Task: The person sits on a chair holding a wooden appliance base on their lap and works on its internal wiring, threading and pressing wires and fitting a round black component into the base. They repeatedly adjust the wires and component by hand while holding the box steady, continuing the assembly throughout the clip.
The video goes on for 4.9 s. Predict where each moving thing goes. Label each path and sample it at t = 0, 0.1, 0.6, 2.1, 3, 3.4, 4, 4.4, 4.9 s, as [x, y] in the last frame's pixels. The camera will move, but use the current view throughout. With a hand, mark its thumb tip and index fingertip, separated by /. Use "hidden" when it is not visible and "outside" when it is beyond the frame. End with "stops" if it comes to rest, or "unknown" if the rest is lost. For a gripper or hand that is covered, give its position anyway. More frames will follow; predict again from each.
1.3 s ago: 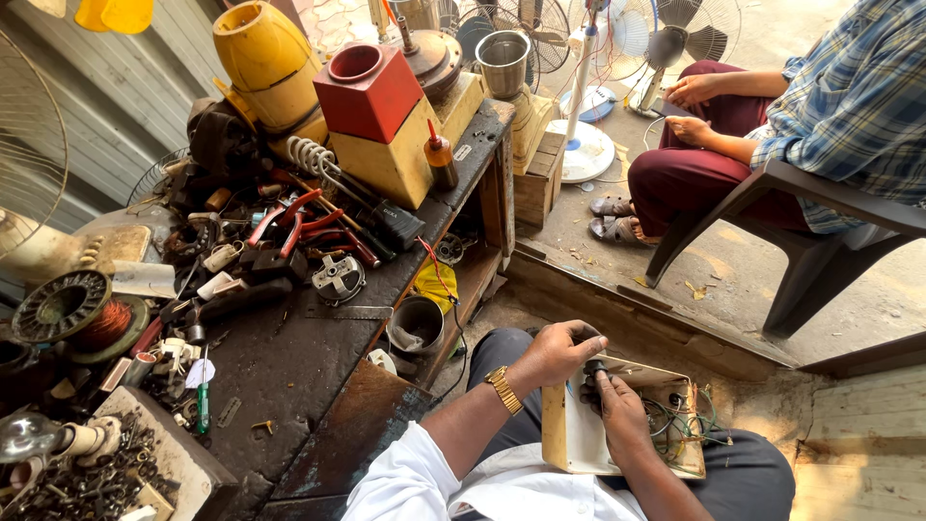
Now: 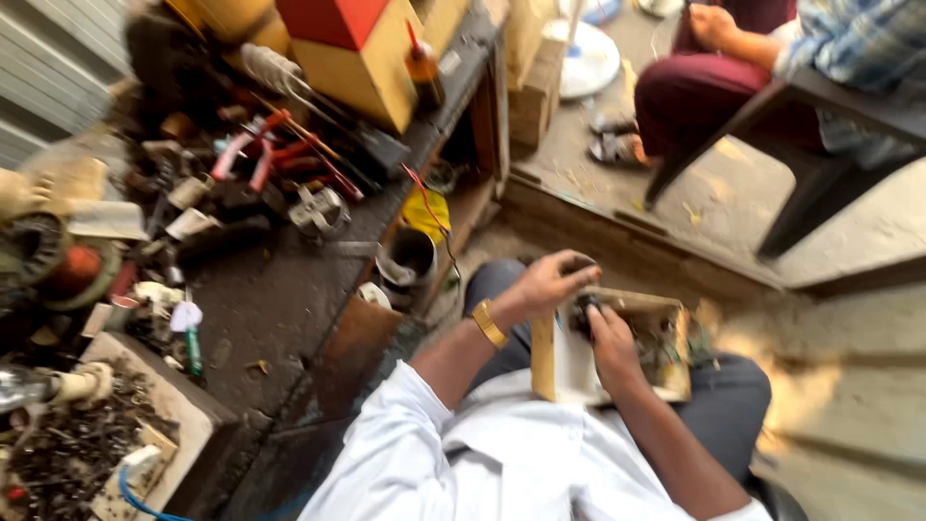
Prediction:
left hand: [593, 269]/[594, 261] [547, 229]/[570, 217] [618, 324]/[607, 304] [599, 296]/[590, 277] [608, 293]/[594, 278] [608, 297]/[595, 282] [605, 295]/[590, 285] [603, 294]/[589, 288] [603, 288]/[595, 274]

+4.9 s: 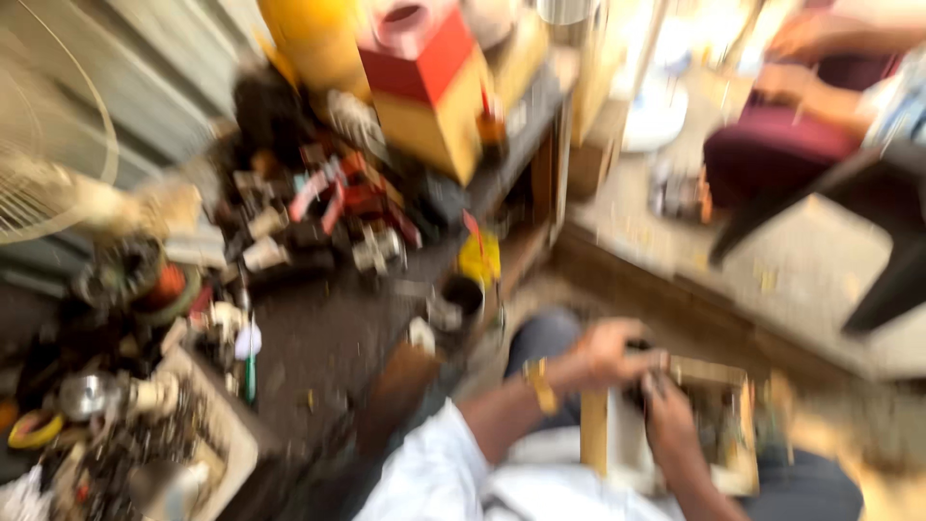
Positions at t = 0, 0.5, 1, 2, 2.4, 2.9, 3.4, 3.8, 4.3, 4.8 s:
cream appliance base with wiring: [670, 426] [671, 421] [671, 421] [670, 428] [655, 421] [645, 404] [655, 413] [648, 417] [622, 417] [612, 406]
round black component: [639, 388] [636, 387] [638, 381] [633, 385] [631, 387] [612, 375] [638, 385] [618, 387] [582, 385] [570, 379]
left hand: [665, 360]/[656, 343] [659, 362]/[645, 351] [659, 353]/[647, 341] [675, 369]/[656, 358] [657, 356]/[638, 350] [634, 341]/[615, 343] [646, 363]/[631, 356] [613, 362]/[615, 354] [561, 369]/[574, 360] [547, 364]/[560, 356]
right hand: [647, 376]/[636, 368] [644, 370]/[626, 367] [644, 366]/[629, 355] [652, 394]/[636, 394] [631, 383]/[612, 381] [608, 367]/[598, 363] [628, 385]/[606, 385] [616, 375]/[599, 374] [583, 374]/[570, 376] [572, 371]/[561, 375]

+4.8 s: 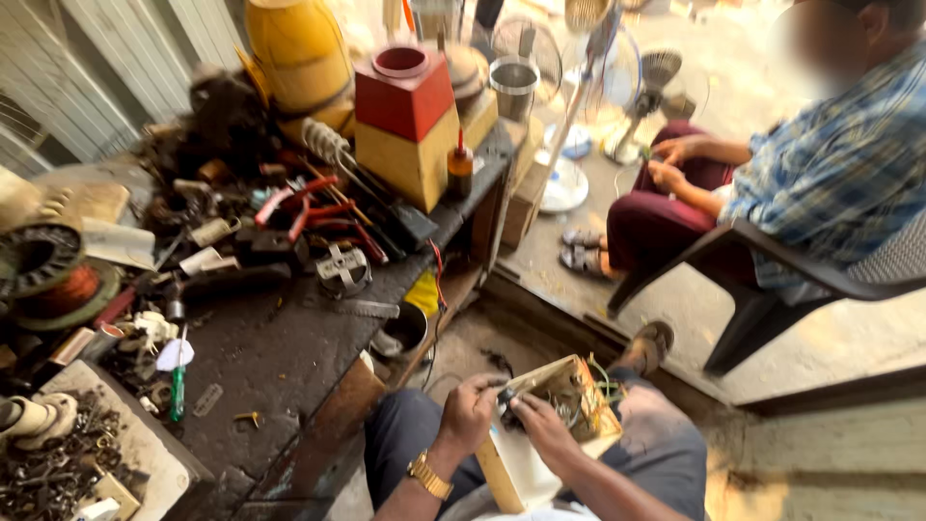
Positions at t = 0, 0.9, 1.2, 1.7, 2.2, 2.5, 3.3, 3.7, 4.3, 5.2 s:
left hand: [492, 390]/[502, 383] [502, 383]/[513, 374] [504, 391]/[513, 384] [500, 385]/[512, 378] [502, 387]/[514, 380] [502, 385]/[513, 378] [490, 389]/[504, 382] [470, 396]/[485, 386] [483, 394]/[497, 384] [495, 385]/[505, 378]
right hand: [510, 399]/[499, 404] [524, 405]/[514, 406] [524, 415]/[512, 418] [520, 400]/[508, 399] [520, 394]/[507, 401] [516, 390]/[503, 396] [509, 398]/[497, 399] [493, 401]/[482, 406] [503, 398]/[492, 401] [512, 394]/[499, 392]

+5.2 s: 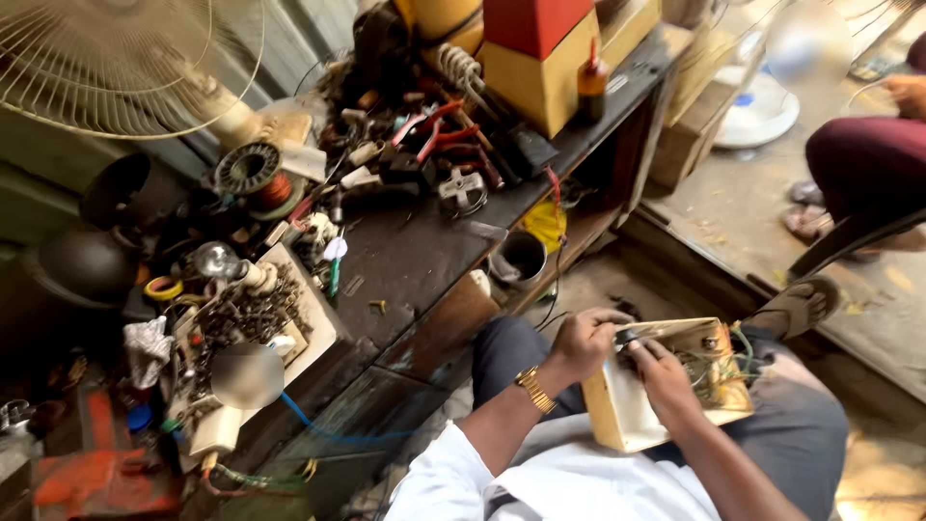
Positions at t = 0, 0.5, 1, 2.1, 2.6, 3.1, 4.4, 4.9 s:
cream appliance base with wiring: [666, 382] [664, 386] [661, 388] [655, 394] stops
round black component: [627, 346] [634, 348] [632, 355] [613, 352] [612, 350] [606, 347] [599, 354] [600, 359]
left hand: [607, 326]/[622, 321] [625, 319]/[631, 308] [419, 395]/[485, 300] [599, 339]/[612, 331] [592, 336]/[608, 330] [590, 345]/[607, 336] [570, 354]/[590, 339] [573, 359]/[594, 343]
right hand: [629, 341]/[616, 336] [635, 342]/[622, 337] [638, 350]/[627, 344] [614, 354]/[601, 357] [610, 349]/[597, 347] [607, 365]/[597, 370] [610, 381]/[612, 371] [608, 375]/[621, 363]

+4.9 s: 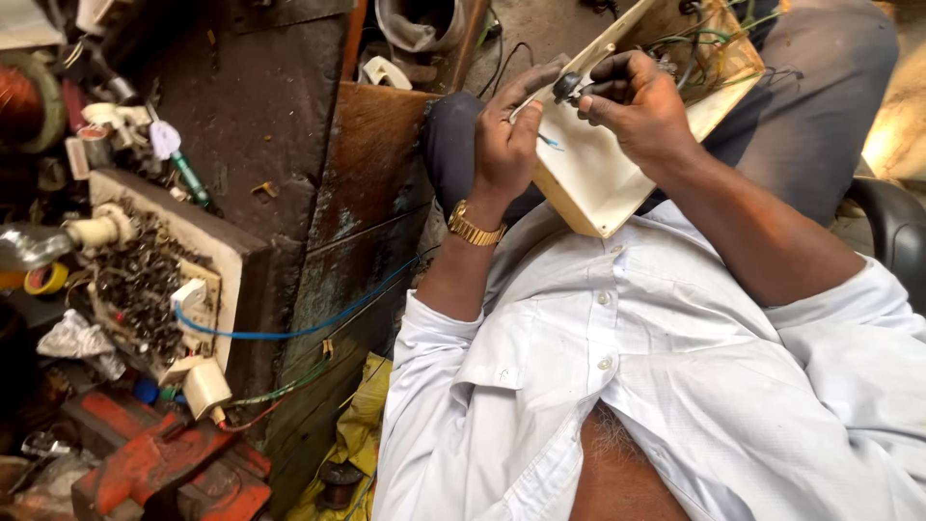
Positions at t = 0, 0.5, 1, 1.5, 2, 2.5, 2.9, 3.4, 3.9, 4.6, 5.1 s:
left hand: [533, 106]/[554, 71] [534, 109]/[558, 72] [536, 111]/[554, 78] [542, 109]/[562, 75] [547, 114]/[568, 82] [553, 94]/[571, 61] [554, 93]/[571, 61] [544, 100]/[567, 69] [543, 104]/[568, 75] [545, 107]/[570, 78] [554, 107]/[564, 87]
right hand: [583, 100]/[596, 76] [587, 99]/[605, 72] [595, 109]/[600, 90] [593, 114]/[587, 112] [593, 107]/[585, 113] [595, 90]/[590, 95] [594, 82]/[585, 92] [581, 91]/[570, 97] [581, 98]/[569, 106] [583, 103]/[570, 109] [586, 125]/[580, 123]

